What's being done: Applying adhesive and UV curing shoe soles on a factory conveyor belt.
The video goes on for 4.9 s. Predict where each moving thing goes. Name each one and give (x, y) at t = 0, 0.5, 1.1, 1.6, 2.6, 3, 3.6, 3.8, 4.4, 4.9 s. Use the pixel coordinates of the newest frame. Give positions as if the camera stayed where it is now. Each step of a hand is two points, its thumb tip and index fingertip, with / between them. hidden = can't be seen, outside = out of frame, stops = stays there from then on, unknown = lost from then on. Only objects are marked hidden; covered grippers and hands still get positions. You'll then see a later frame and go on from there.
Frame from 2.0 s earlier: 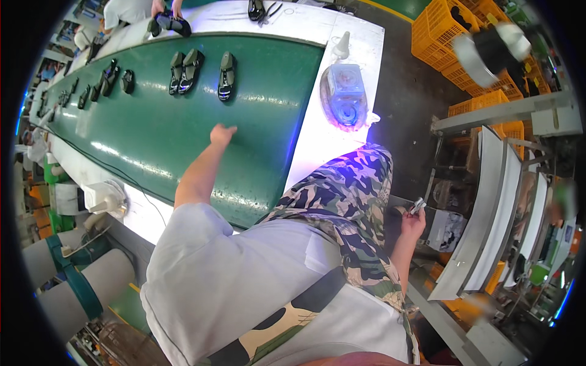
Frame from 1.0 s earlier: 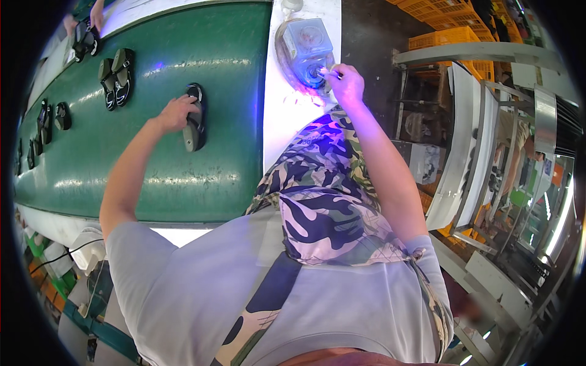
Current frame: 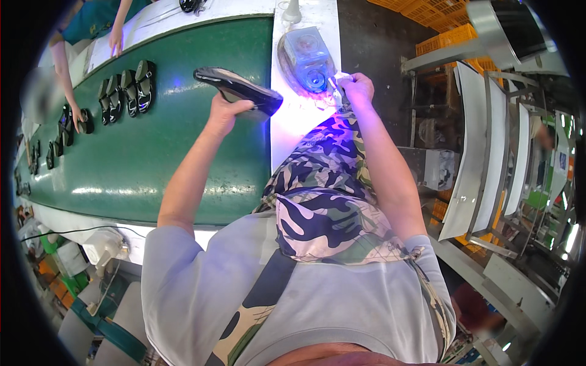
small adhesive brush: (341, 82) (345, 71) (362, 84) (390, 75) (362, 110) (377, 111) (391, 116) (407, 119) (412, 152) (412, 148)
glossy black wedge shoe: (238, 90) (305, 111) (331, 102) (335, 102) (325, 92) (322, 86) (356, 71) (383, 76) (533, 129) (525, 143)
left hand: (249, 101)/(244, 86) (303, 99)/(310, 78) (319, 95)/(333, 74) (312, 128)/(324, 94) (321, 84)/(325, 80) (314, 77)/(324, 69) (354, 98)/(356, 68) (378, 102)/(383, 73) (530, 136)/(531, 123) (511, 155)/(516, 147)
right hand: (341, 81)/(346, 82) (348, 70)/(354, 68) (366, 84)/(369, 80) (389, 76)/(396, 75) (360, 116)/(369, 110) (374, 115)/(382, 115) (390, 116)/(395, 118) (408, 119)/(410, 122) (414, 152)/(414, 153) (415, 150)/(415, 151)

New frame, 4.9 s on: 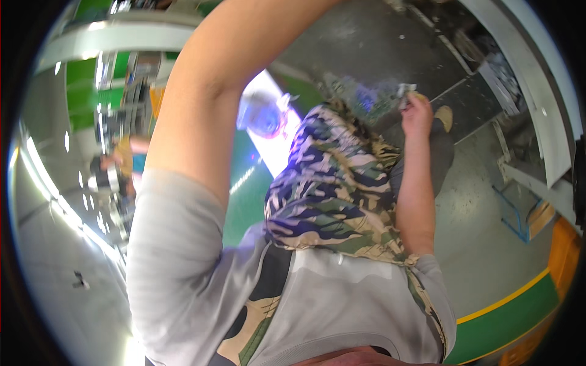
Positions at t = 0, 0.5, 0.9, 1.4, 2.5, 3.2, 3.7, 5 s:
small adhesive brush: (407, 94) (406, 102) (408, 108) (370, 96) (287, 104) (283, 107) (292, 102) (253, 100)
glossy black wedge shoe: (204, 183) (204, 183) (204, 183) (204, 183) (216, 170) (238, 186) (250, 189) (179, 185)
blue plastic glue dispenser: (261, 113) (261, 115) (265, 114) (262, 117) (240, 121) stops
left hand: outside (253, 116)/(236, 97) (265, 109)/(246, 89) (266, 105)/(241, 98) (233, 156)/(225, 165) (268, 179)/(255, 172) (270, 182)/(271, 184) (232, 136)/(232, 122)
right hand: (411, 93)/(415, 93) (410, 99)/(411, 98) (412, 106)/(414, 106) (373, 92)/(376, 91) (288, 105)/(290, 100) (286, 107)/(285, 107) (293, 102)/(297, 97) (252, 102)/(256, 94)

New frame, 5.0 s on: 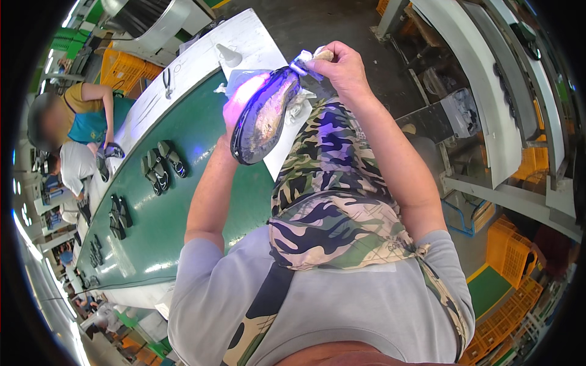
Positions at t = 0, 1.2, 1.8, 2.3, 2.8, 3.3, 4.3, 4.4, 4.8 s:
small adhesive brush: (309, 62) (352, 42) (339, 73) (354, 85) (384, 77) (404, 75) (403, 108) (407, 113) (403, 109)
glossy black wedge shoe: (266, 114) (328, 99) (325, 98) (325, 84) (345, 66) (415, 40) hidden hidden hidden
left hand: (262, 94)/(264, 78) (309, 129)/(314, 106) (306, 111)/(322, 95) (304, 85)/(313, 74) (310, 69)/(321, 56) (372, 63)/(365, 36) unknown
right hand: (309, 64)/(316, 58) (354, 47)/(360, 41) (341, 78)/(350, 72) (355, 91)/(366, 86) (383, 82)/(391, 80) (401, 77)/(407, 78) (407, 110)/(409, 113) (409, 110)/(411, 113) (412, 106)/(409, 105)

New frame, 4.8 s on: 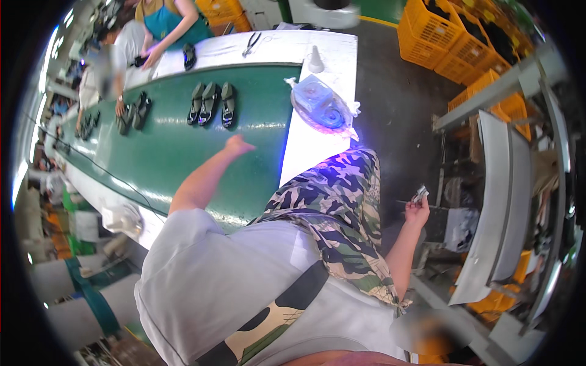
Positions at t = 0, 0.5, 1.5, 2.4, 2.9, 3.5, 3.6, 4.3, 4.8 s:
small adhesive brush: (419, 195) (442, 191) (418, 152) (343, 119) (354, 125) (350, 107) (352, 108) (366, 96) (362, 100)
glossy black wedge shoe: (227, 104) (226, 97) (225, 111) (237, 145) (239, 142) (302, 106) (308, 111) (340, 113) (335, 124)
glossy black wedge shoe: (209, 103) (210, 99) (219, 130) (227, 165) stops
left hand: (257, 148)/(246, 137) (243, 102)/(226, 98) (230, 147)/(233, 146) (237, 174)/(238, 153) (243, 166)/(240, 161) (306, 124)/(311, 103) (313, 125)/(316, 102) (318, 143)/(328, 119) (306, 156)/(327, 136)
right hand: (427, 197)/(426, 195) (446, 190)/(445, 188) (424, 151)/(424, 151) (346, 121)/(346, 119) (356, 123)/(360, 123) (352, 105)/(358, 103) (354, 106)/(360, 104) (362, 98)/(372, 96) (362, 102)/(371, 100)

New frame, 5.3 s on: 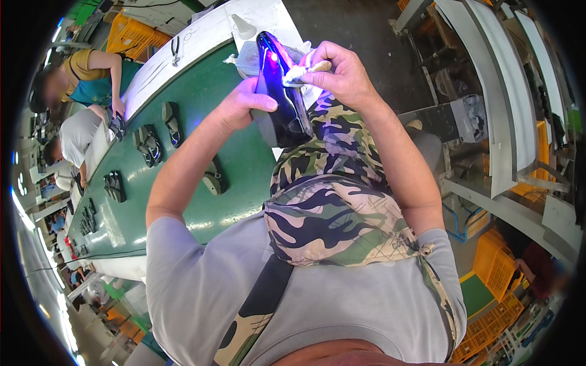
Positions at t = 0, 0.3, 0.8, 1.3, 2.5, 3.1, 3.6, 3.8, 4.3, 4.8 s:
small adhesive brush: (305, 73) (325, 83) (369, 74) (402, 71) (414, 105) (410, 108) (412, 111) (414, 100) (355, 68) (310, 50)
glossy black wedge shoe: (281, 90) (288, 77) (328, 59) (413, 37) (534, 50) (519, 42) (501, 33) stops
glossy black wedge shoe: (213, 177) (213, 177) (213, 177) (213, 177) (213, 177) (213, 177) (213, 177) (225, 164) (228, 119) (259, 114)
left hand: (274, 106)/(292, 85) (278, 85)/(289, 67) (294, 68)/(302, 44) (371, 64)/(361, 31) (520, 46)/(523, 29) (452, 36)/(458, 22) (221, 166)/(207, 163) (237, 167)/(225, 171) (229, 119)/(235, 110) (261, 93)/(262, 81)
right hand: (305, 77)/(314, 70) (326, 89)/(338, 81) (368, 77)/(378, 75) (399, 70)/(406, 73) (414, 104)/(416, 108) (410, 108)/(413, 109) (417, 109)/(415, 108) (420, 99)/(418, 98) (357, 64)/(363, 64) (306, 53)/(314, 46)

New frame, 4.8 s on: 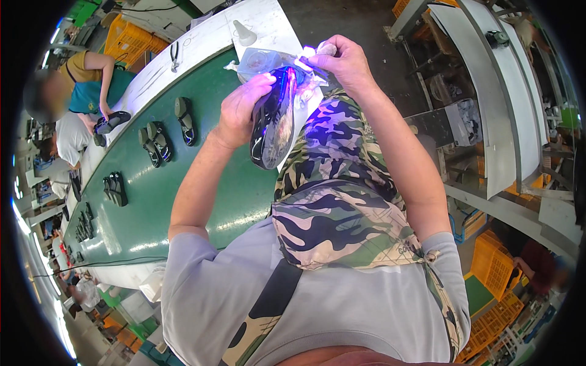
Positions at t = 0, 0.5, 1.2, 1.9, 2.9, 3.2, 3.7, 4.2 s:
small adhesive brush: (315, 57) (306, 76) (341, 49) (328, 83) (383, 87) (408, 84) (413, 114) (411, 110)
glossy black wedge shoe: (274, 117) (286, 113) (311, 95) (313, 90) (379, 64) (438, 57) hidden hidden
left hand: (267, 98)/(269, 86) (275, 97)/(279, 80) (291, 128)/(295, 90) (296, 92)/(303, 83) (325, 67)/(321, 46) (376, 58)/(365, 28) unknown
right hand: (311, 60)/(319, 53) (307, 74)/(313, 67) (338, 53)/(348, 48) (328, 88)/(339, 82) (382, 86)/(389, 86) (410, 85)/(413, 87) (413, 111)/(414, 114) (410, 109)/(413, 111)

